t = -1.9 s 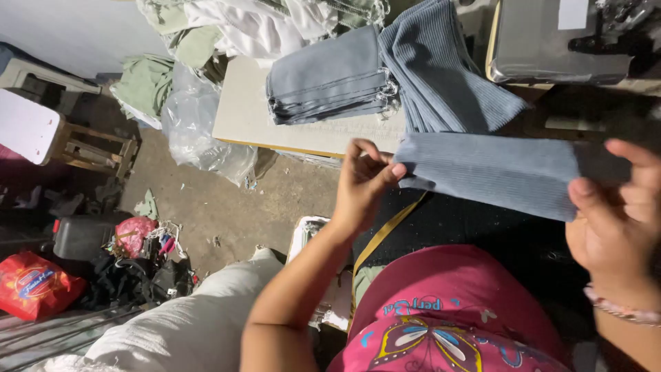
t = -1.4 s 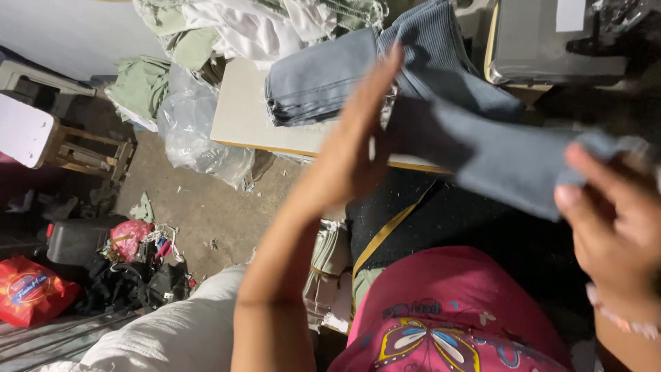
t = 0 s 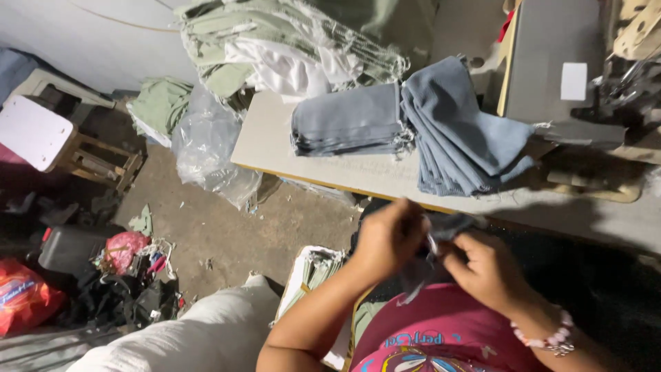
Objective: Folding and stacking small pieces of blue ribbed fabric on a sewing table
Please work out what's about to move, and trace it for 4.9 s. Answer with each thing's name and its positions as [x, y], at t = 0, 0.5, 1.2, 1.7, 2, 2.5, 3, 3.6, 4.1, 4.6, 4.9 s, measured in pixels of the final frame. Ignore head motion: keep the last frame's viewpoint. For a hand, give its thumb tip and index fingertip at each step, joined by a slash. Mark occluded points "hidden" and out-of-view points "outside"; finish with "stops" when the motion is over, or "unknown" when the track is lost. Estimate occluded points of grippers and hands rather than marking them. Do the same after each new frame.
blue ribbed fabric piece: [432, 246] [464, 247] [441, 238] [446, 280] [450, 251] [451, 272] [481, 220] [463, 116] stops
blue ribbed fabric piece: [347, 112] [347, 112] [347, 112] [347, 112] [347, 112] [347, 112] [347, 112] [347, 112] [357, 112] [431, 231] [456, 233]
left hand: [424, 223]/[418, 219] [418, 241]/[421, 227] [399, 228]/[402, 219] [394, 272]/[390, 261] [401, 231]/[398, 234] [405, 238]/[390, 251] [401, 195]/[378, 183] [412, 72]/[413, 34] [361, 122]/[349, 117] [425, 221]/[421, 219] [450, 243]/[450, 243]
right hand: [444, 251]/[445, 254] [498, 240]/[489, 224] [487, 262]/[486, 247] [486, 317]/[510, 307] [500, 283]/[505, 291] [506, 311]/[513, 309] [557, 230]/[590, 197] [515, 191]/[544, 148] [486, 240]/[481, 228] [422, 234]/[433, 233] [452, 241]/[470, 210]

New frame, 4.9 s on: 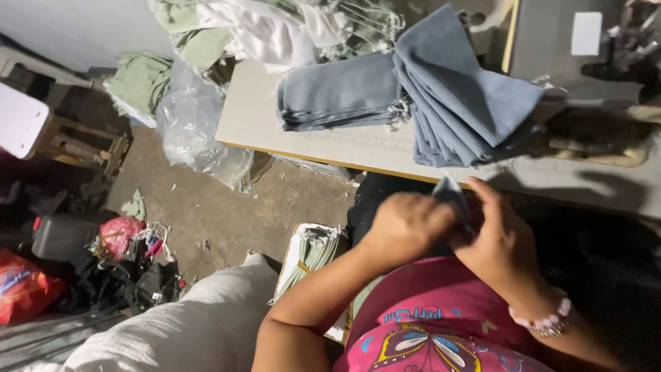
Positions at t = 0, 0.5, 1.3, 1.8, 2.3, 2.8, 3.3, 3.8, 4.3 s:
blue ribbed fabric piece: [452, 207] [430, 226] [435, 250] [444, 239] [446, 230] [467, 195] [465, 194] [490, 94] [463, 85]
left hand: [446, 217]/[446, 216] [416, 218]/[423, 216] [384, 245]/[381, 232] [401, 241]/[389, 231] [399, 223]/[392, 221] [389, 180]/[395, 180] [394, 181]/[383, 149] [401, 47]/outside [347, 106]/[356, 99]
right hand: [449, 214]/[467, 182] [474, 227]/[461, 207] [473, 281]/[491, 274] [486, 266]/[504, 257] [479, 264]/[503, 268] [544, 205]/[546, 210] [526, 222]/[536, 183] [535, 148]/[570, 108] [525, 204]/[527, 189]

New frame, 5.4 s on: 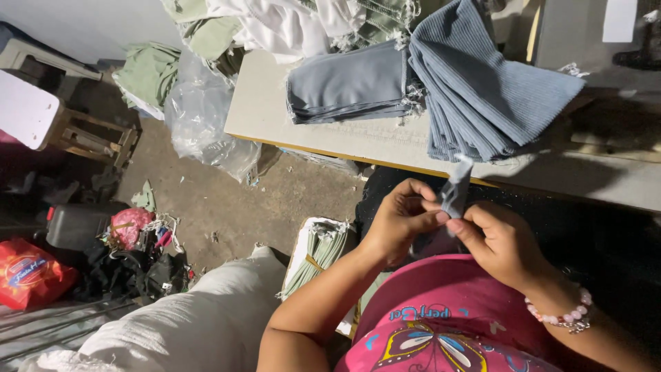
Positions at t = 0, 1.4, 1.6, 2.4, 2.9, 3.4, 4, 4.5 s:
blue ribbed fabric piece: [452, 202] [475, 221] [483, 221] [465, 252] [469, 208] [469, 213] [510, 170] [479, 61]
left hand: [449, 217]/[436, 200] [429, 221]/[437, 210] [462, 244]/[460, 221] [411, 229]/[400, 211] [419, 195]/[416, 192] [430, 217]/[411, 200] [423, 164]/[429, 162] [383, 92]/[384, 77]
right hand: [451, 224]/[462, 231] [494, 216]/[493, 203] [500, 215]/[496, 203] [500, 287]/[510, 281] [530, 232]/[521, 231] [505, 251]/[523, 238] [593, 186]/[585, 185] [567, 183]/[596, 140]

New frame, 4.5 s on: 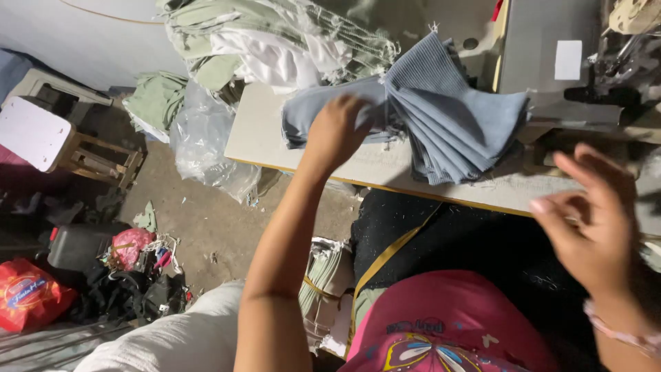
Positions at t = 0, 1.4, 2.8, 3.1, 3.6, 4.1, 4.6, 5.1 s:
blue ribbed fabric piece: [325, 106] [481, 243] [479, 235] [480, 251] [519, 194] [501, 161] [452, 88] [452, 88]
blue ribbed fabric piece: hidden [324, 112] [324, 112] [324, 112] [324, 112] [324, 112] [324, 112] [342, 107]
left hand: [372, 118]/[373, 105] [442, 238]/[444, 234] [421, 217]/[414, 226] [425, 219]/[409, 203] [425, 179]/[406, 179] [404, 144]/[411, 85] [404, 45]/[390, 14] [357, 125]/[341, 120]
right hand: [541, 201]/[562, 162] [491, 251]/[488, 237] [520, 268]/[529, 268] [509, 319]/[544, 307] [607, 200]/[634, 191] [570, 195]/[583, 158] [485, 167]/[555, 107] [492, 207]/[497, 184]

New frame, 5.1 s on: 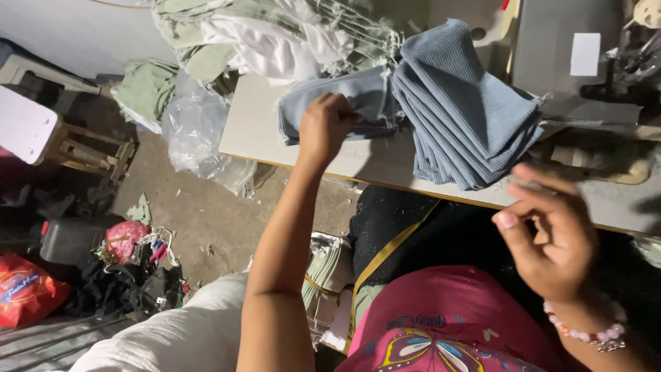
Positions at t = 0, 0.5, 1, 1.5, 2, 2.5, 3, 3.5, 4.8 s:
blue ribbed fabric piece: [346, 101] [434, 241] [473, 236] [477, 286] [475, 262] [467, 251] [512, 227] [521, 160] [490, 100]
blue ribbed fabric piece: hidden [342, 105] [342, 105] [342, 105] [342, 105] [342, 105] [342, 105] [342, 105] [432, 254]
left hand: [362, 121]/[345, 115] [432, 238]/[420, 233] [425, 228]/[420, 225] [426, 276]/[427, 275] [428, 254]/[442, 257] [419, 228]/[417, 235] [430, 209]/[403, 164] [395, 122]/[431, 80] [421, 219]/[426, 212]
right hand: [507, 213]/[514, 189] [424, 248]/[431, 236] [499, 249]/[500, 234] [527, 273]/[518, 296] [530, 249]/[516, 245] [515, 274]/[516, 283] [568, 232]/[600, 176] [570, 189]/[589, 153] [442, 249]/[447, 249]

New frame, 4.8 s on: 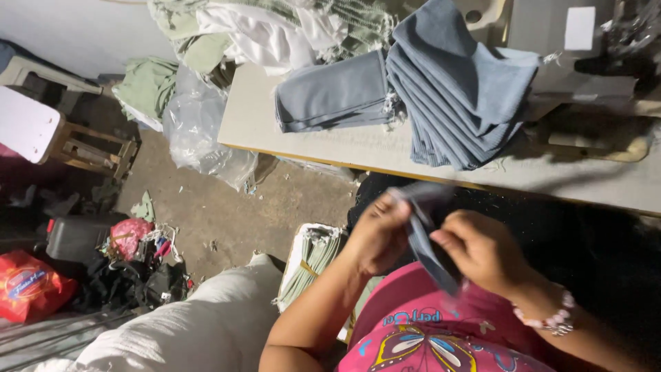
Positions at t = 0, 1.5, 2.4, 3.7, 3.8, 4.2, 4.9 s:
blue ribbed fabric piece: [426, 238] [467, 247] [468, 220] [491, 125] [497, 68] [457, 71] [457, 71]
left hand: [416, 205]/[420, 198] [427, 256]/[437, 266] [414, 200]/[400, 211] [398, 79]/[394, 27] [404, 2]/[382, 9] [371, 56]/[369, 42] [317, 95]/[311, 80]
right hand: [437, 235]/[443, 234] [511, 232]/[489, 218] [534, 248]/[524, 250] [563, 166]/[636, 107] [549, 108]/[642, 52] [529, 143]/[573, 101] [484, 219]/[481, 213]

